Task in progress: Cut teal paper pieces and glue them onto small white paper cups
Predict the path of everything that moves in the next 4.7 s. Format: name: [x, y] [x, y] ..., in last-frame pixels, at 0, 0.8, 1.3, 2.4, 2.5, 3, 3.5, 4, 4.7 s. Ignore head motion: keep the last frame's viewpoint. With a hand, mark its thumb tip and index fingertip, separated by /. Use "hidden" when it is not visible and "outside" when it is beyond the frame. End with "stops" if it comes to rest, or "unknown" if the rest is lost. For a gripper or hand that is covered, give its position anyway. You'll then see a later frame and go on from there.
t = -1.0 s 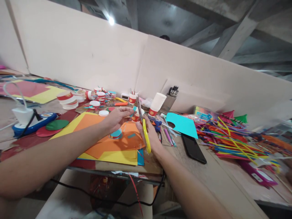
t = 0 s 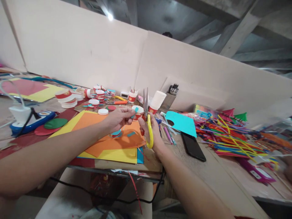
yellow and red handled scissors: [148, 118] [148, 118] [141, 120] [140, 119] [140, 119] [140, 119] [141, 120] [148, 116] [145, 119]
small teal paper piece: [136, 110] [139, 113] [133, 105] [134, 106] [134, 106] [134, 106] [134, 108] [139, 121] [132, 110]
left hand: [137, 111]/[135, 115] [139, 116]/[136, 118] [134, 108]/[132, 109] [134, 109]/[133, 110] [134, 109]/[132, 110] [135, 109]/[132, 109] [135, 110]/[132, 111] [138, 122]/[137, 124] [132, 110]/[130, 111]
right hand: [138, 117]/[141, 116] [139, 117]/[141, 116] [134, 120]/[135, 118] unknown

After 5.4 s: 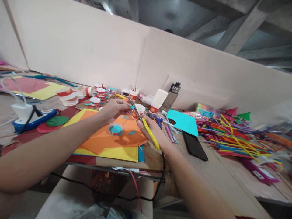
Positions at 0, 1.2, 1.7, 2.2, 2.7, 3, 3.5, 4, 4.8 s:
yellow and red handled scissors: [143, 121] [148, 115] [152, 112] [155, 113] [154, 115] [149, 113] [143, 120] stops
small teal paper piece: [133, 108] [136, 108] [141, 116] [141, 115] [141, 112] [138, 110] [132, 106] stops
left hand: [133, 106]/[129, 109] [135, 108]/[135, 109] [140, 115]/[137, 118] [140, 118]/[138, 116] [141, 114]/[138, 116] [138, 110]/[136, 112] [135, 106]/[131, 108] stops
right hand: [136, 123]/[140, 126] [139, 114]/[141, 114] [141, 114]/[146, 110] [144, 115]/[149, 110] [141, 115]/[147, 112] [139, 115]/[143, 112] [135, 123]/[138, 123] [135, 124]/[139, 125] [135, 123]/[140, 127]

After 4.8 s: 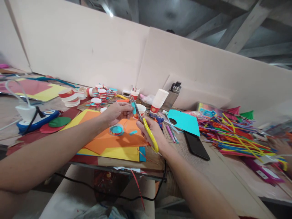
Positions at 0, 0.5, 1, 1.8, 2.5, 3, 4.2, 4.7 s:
yellow and red handled scissors: [143, 121] [154, 112] [152, 114] [151, 114] [142, 119] [141, 119] [140, 121] [146, 129]
small teal paper piece: [134, 108] [137, 121] [136, 129] [136, 118] [135, 109] [134, 108] [131, 110] [129, 109]
left hand: [135, 108]/[133, 110] [139, 120]/[135, 122] [138, 128]/[137, 128] [139, 116]/[137, 119] [136, 107]/[134, 108] [135, 106]/[133, 108] [132, 108]/[130, 109] [131, 108]/[128, 109]
right hand: [135, 123]/[141, 127] [142, 117]/[147, 109] [140, 121]/[143, 111] [141, 117]/[144, 112] [135, 122]/[139, 124] [135, 121]/[134, 119] [134, 122]/[136, 124] [147, 131]/[146, 129]

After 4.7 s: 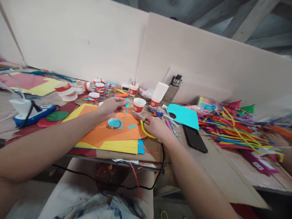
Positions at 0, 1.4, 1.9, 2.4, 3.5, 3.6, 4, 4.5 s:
yellow and red handled scissors: [145, 123] [157, 124] stops
small teal paper piece: [127, 103] [143, 112] [143, 112] [147, 108] [134, 112] [134, 112] [134, 111] [135, 109]
small red and white paper cup: [139, 105] [139, 105] [140, 104] hidden [137, 111] stops
left hand: [129, 102]/[126, 103] [136, 107]/[136, 98] [141, 111]/[143, 101] unknown
right hand: [146, 125]/[145, 123] [145, 114]/[143, 116] [145, 114]/[144, 115] [150, 109]/[148, 110] [142, 114]/[140, 117] [141, 115]/[140, 117] [139, 117]/[136, 116] [135, 120]/[130, 113]

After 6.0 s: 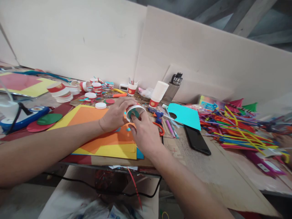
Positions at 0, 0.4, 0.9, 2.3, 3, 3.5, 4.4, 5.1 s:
small teal paper piece: [135, 113] [132, 114] [133, 112] [140, 115] [131, 128] stops
small red and white paper cup: [135, 114] [135, 113] [135, 113] [130, 106] [129, 103] [140, 102] [136, 103] [136, 103]
paper cup rim with teal base: [113, 127] [113, 127] [113, 127] [113, 127] [113, 127] [113, 127] [113, 127] [106, 125]
left hand: [134, 116]/[137, 105] [134, 115]/[137, 104] [133, 115]/[136, 104] [133, 113]/[130, 99] [131, 110]/[129, 97] [141, 109]/[140, 97] [121, 102]/[120, 101] [114, 120]/[111, 120]
right hand: [131, 125]/[131, 118] [131, 123]/[130, 115] [131, 121]/[129, 122] [138, 116]/[139, 113] [137, 120]/[135, 122] [142, 122]/[142, 125] [142, 125]/[143, 126] [146, 128]/[145, 124]

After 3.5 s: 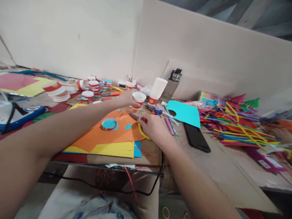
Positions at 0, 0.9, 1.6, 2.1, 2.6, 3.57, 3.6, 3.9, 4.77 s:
paper cup rim with teal base: [109, 125] [109, 125] [105, 123] [116, 110] [114, 107] [121, 101] [122, 101] [130, 103] [136, 99]
blue hot glue gun: [156, 110] [156, 110] [156, 110] [156, 110] [157, 109] [160, 107] [161, 107] [163, 100] [167, 98]
teal paper sheet with round cutout: [184, 113] [184, 113] [184, 113] [184, 113] [184, 113] [180, 88] [178, 87] stops
left hand: [139, 106]/[139, 95] [119, 100]/[118, 99] [111, 119]/[109, 119] [119, 106]/[118, 103] [119, 103]/[115, 102] [125, 103]/[128, 101] [126, 103]/[129, 102] [130, 104]/[133, 104] [135, 100]/[138, 100]
right hand: [140, 120]/[140, 122] [140, 123]/[141, 124] [145, 126]/[143, 122] [145, 126]/[144, 121] unknown

